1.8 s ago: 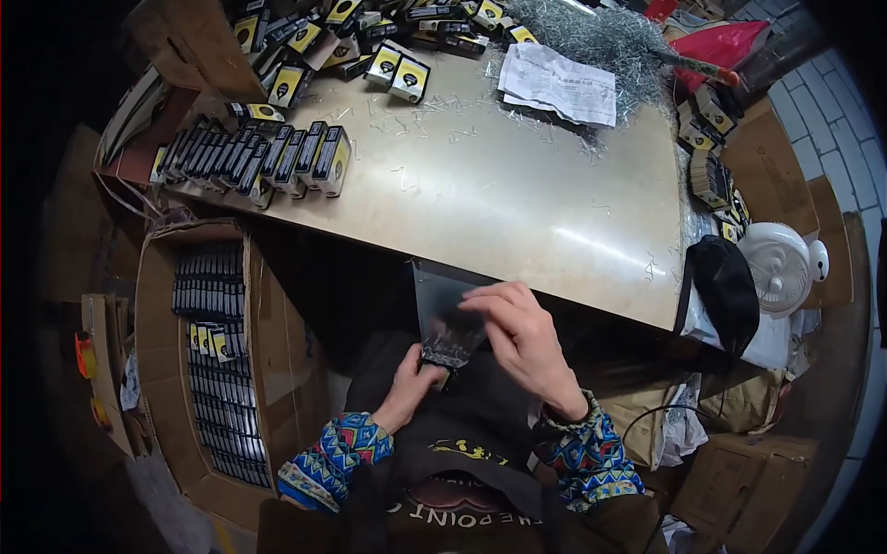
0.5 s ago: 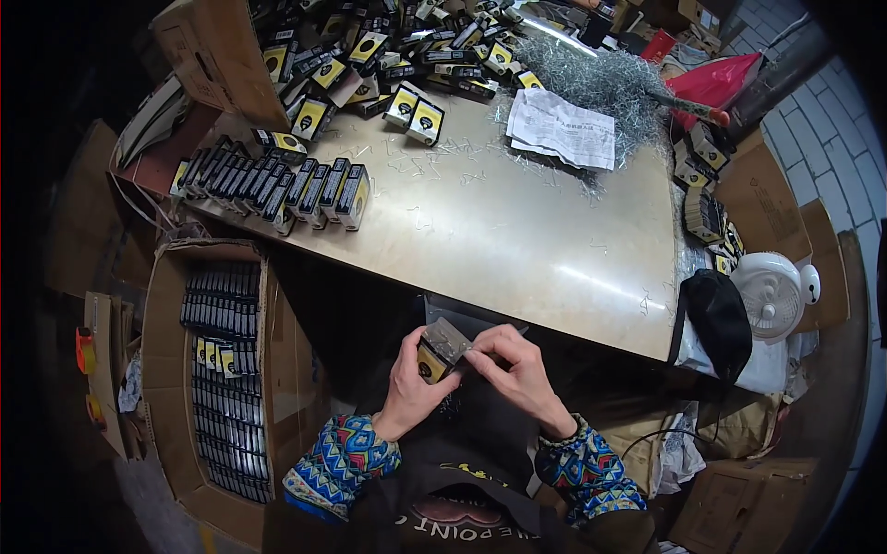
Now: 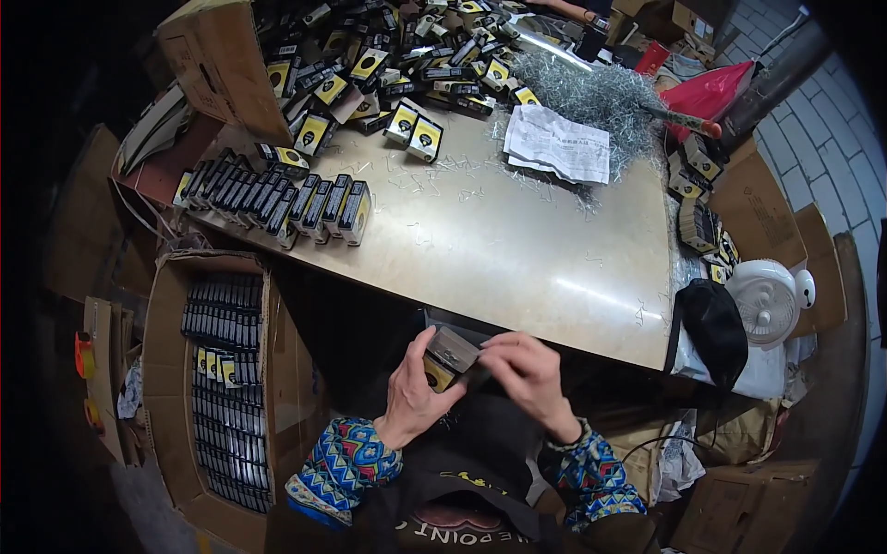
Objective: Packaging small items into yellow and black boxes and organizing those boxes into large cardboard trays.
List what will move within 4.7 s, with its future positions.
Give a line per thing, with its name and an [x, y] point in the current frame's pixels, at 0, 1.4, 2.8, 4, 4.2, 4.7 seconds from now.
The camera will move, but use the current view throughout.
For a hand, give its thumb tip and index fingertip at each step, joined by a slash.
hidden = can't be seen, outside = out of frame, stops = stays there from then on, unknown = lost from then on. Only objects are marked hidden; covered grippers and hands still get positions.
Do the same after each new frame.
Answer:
yellow and black box: [445, 361] hidden [375, 221] stops
yellow and black box: [425, 138] [425, 138] [366, 280] [442, 416] stops
left hand: [461, 381]/[434, 331] [427, 187]/[417, 137] [340, 231]/[365, 228] [436, 399]/[432, 389] [435, 402]/[432, 389] [451, 423]/[427, 388]
right hand: [482, 364]/[483, 350] [491, 193]/[495, 172] [426, 205]/[427, 173] [443, 332]/[452, 295] [482, 353]/[467, 327] [451, 411]/[443, 393]

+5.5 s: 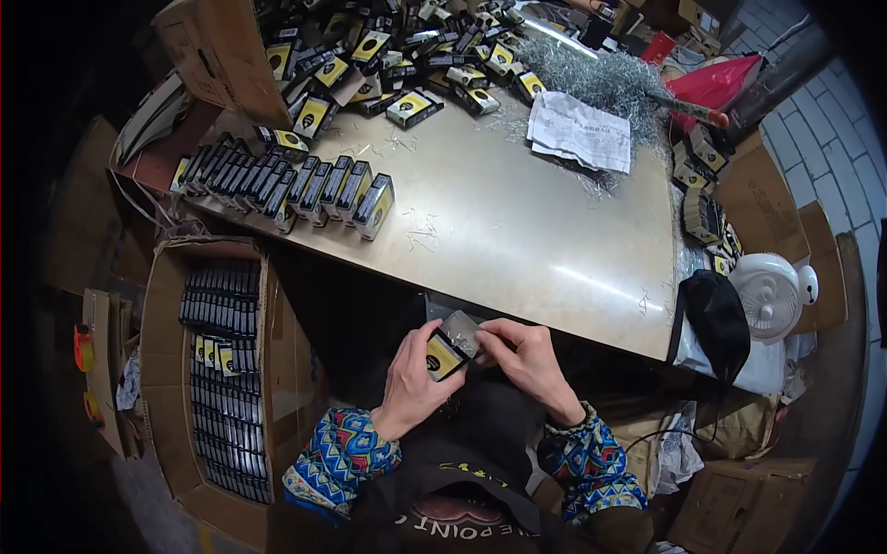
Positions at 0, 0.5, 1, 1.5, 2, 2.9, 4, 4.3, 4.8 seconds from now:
left hand: [460, 373]/[434, 321] [460, 362]/[425, 307] [464, 359]/[443, 313] [466, 353]/[440, 314] [456, 347]/[435, 318] [416, 211]/[354, 166] [216, 331]/[224, 331] [220, 327]/[227, 332] [269, 280]/[249, 258]
right hand: [479, 336]/[475, 333] [470, 349]/[470, 326] [458, 351]/[459, 332] [458, 343]/[457, 324] [456, 347]/[450, 332] [378, 129]/[364, 139] [502, 224]/[496, 214] [502, 227]/[495, 217] [453, 166]/[445, 165]

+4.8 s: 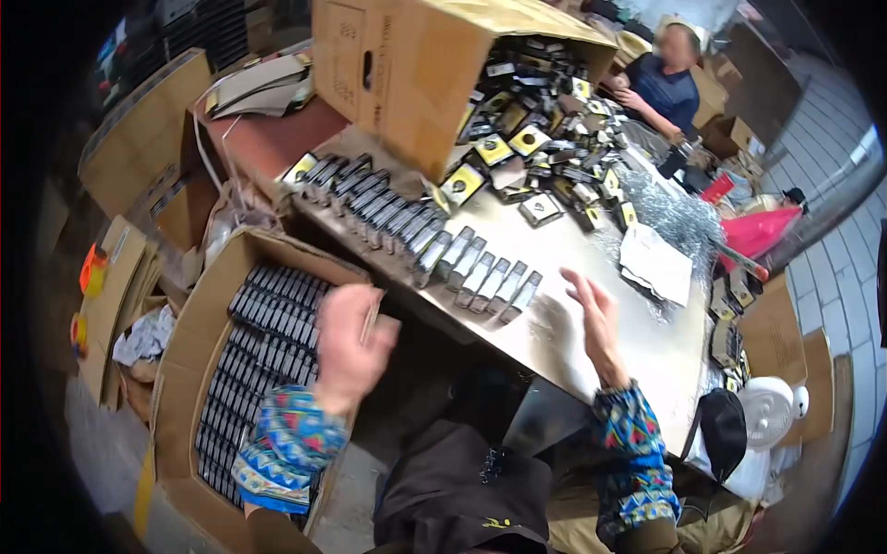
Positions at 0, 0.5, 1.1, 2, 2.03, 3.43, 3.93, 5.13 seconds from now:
stack of yellow and black boxes: [488, 280] [505, 279] [537, 300] [259, 340] [261, 340] [269, 351] [263, 349] hidden
yellow and black box: hidden hidden hidden hidden hidden [229, 307] [289, 304] [446, 258]
left hand: [393, 324]/[376, 294] [514, 316]/[491, 259] [537, 336]/[528, 279] [275, 319]/[244, 302] [274, 318]/[243, 304] [277, 333]/[245, 322] [292, 366]/[274, 368] [444, 471]/[455, 452]
right hand: [579, 278]/[564, 272] [514, 242]/[484, 240] [577, 313]/[568, 300] [580, 345]/[575, 335] [576, 344]/[572, 332] [251, 305]/[238, 290] [318, 310]/[308, 289] [557, 490]/[547, 477]

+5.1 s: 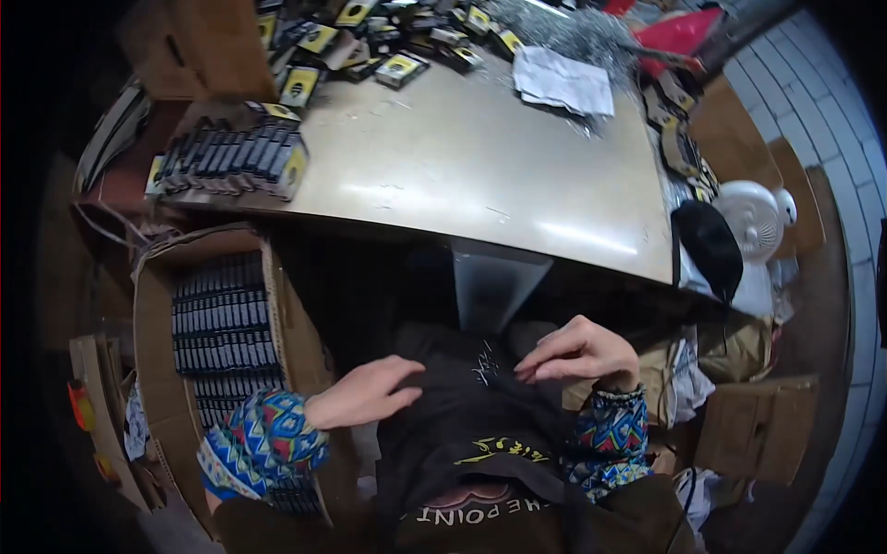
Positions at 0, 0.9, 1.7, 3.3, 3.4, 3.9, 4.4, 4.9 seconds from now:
folded white printed paper: [563, 82] [563, 82] [551, 75] [549, 67] [547, 69] [569, 65] [521, 65] [529, 90]
red-handled metal tool: [669, 58] [669, 58] [669, 58] [723, 129] [725, 131] [723, 139] stops
large tangle of metal pins: [582, 37] [582, 37] [582, 37] [652, 102] [655, 102] [658, 104] [653, 103] [619, 121]
left hand: [414, 392]/[419, 366] [462, 357]/[468, 365] [544, 120]/[548, 88] [522, 107]/[537, 78] [522, 121]/[541, 91] [533, 95]/[553, 65] [491, 62]/outside [504, 103]/[529, 70]
right hand: [536, 370]/[520, 358] [546, 381]/[532, 359] [597, 86]/[618, 86] [751, 109]/[740, 123] [751, 111]/[740, 124] [743, 121]/[733, 133] [732, 122]/[726, 134] [729, 117]/[723, 133]

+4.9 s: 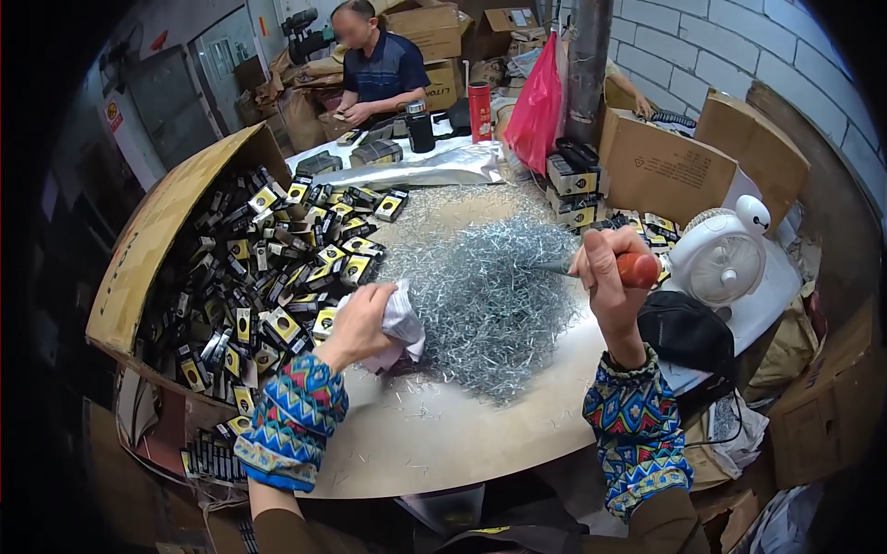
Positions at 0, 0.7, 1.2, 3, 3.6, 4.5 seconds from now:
folded white printed paper: [392, 325] [314, 308] [284, 184] hidden [378, 225] [380, 226]
red-handled metal tool: [593, 270] [552, 225] [564, 225] [562, 131] [517, 177] [494, 185]
large tangle of metal pins: [488, 305] [424, 288] [392, 179] [406, 115] [446, 211] [462, 207]
left hand: [391, 332]/[393, 287] [319, 307]/[297, 262] [293, 177]/[241, 140] unknown
right hand: [587, 239]/[593, 260] [512, 161]/[543, 196] [644, 144]/[622, 191] [632, 41]/[630, 81] [544, 127]/[544, 155] [400, 301]/[397, 288]

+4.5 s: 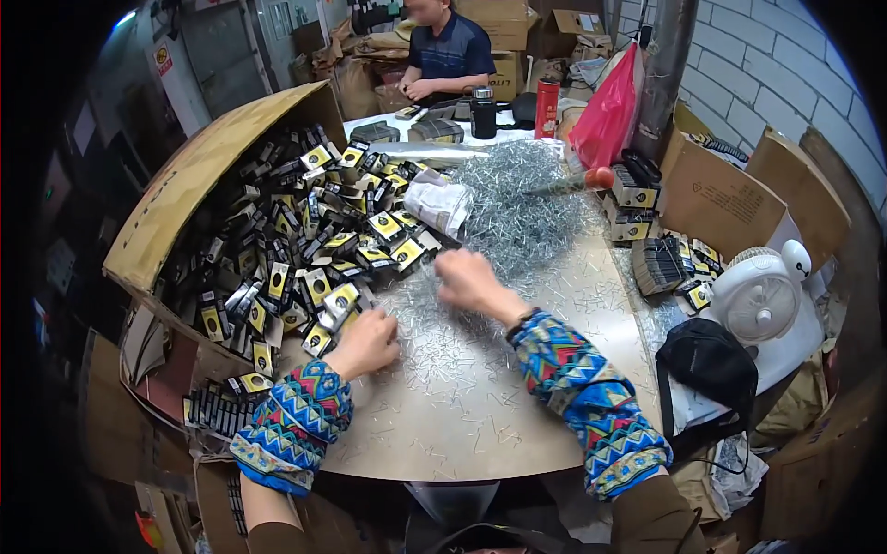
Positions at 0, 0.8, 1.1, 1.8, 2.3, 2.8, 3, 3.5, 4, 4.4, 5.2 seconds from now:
small clump of metal pins: [432, 288] [490, 265] [492, 265] hidden hidden hidden hidden hidden hidden hidden hidden
yellow and black box: hidden hidden hidden [373, 335] [377, 423] outside [457, 543] [468, 533] [469, 537] [465, 538] [445, 546]
left hand: [393, 342]/[390, 330] [480, 352]/[477, 329] [488, 380]/[491, 347] [388, 342]/[362, 325] [380, 413]/[387, 407] [432, 536]/[440, 530] [448, 527]/[454, 522] [453, 519]/[459, 512] [460, 520]/[466, 517] [464, 528]/[463, 519] [461, 548]/[416, 523]
right hand: [445, 283]/[445, 270] [497, 236]/[499, 222] [504, 233]/[513, 210] [476, 402]/[469, 384] [507, 394]/[511, 366] [453, 538]/[460, 541] [470, 524]/[471, 536] [516, 411]/[523, 378] [427, 428]/[423, 396] [462, 507]/[444, 492] [453, 549]/[450, 536]

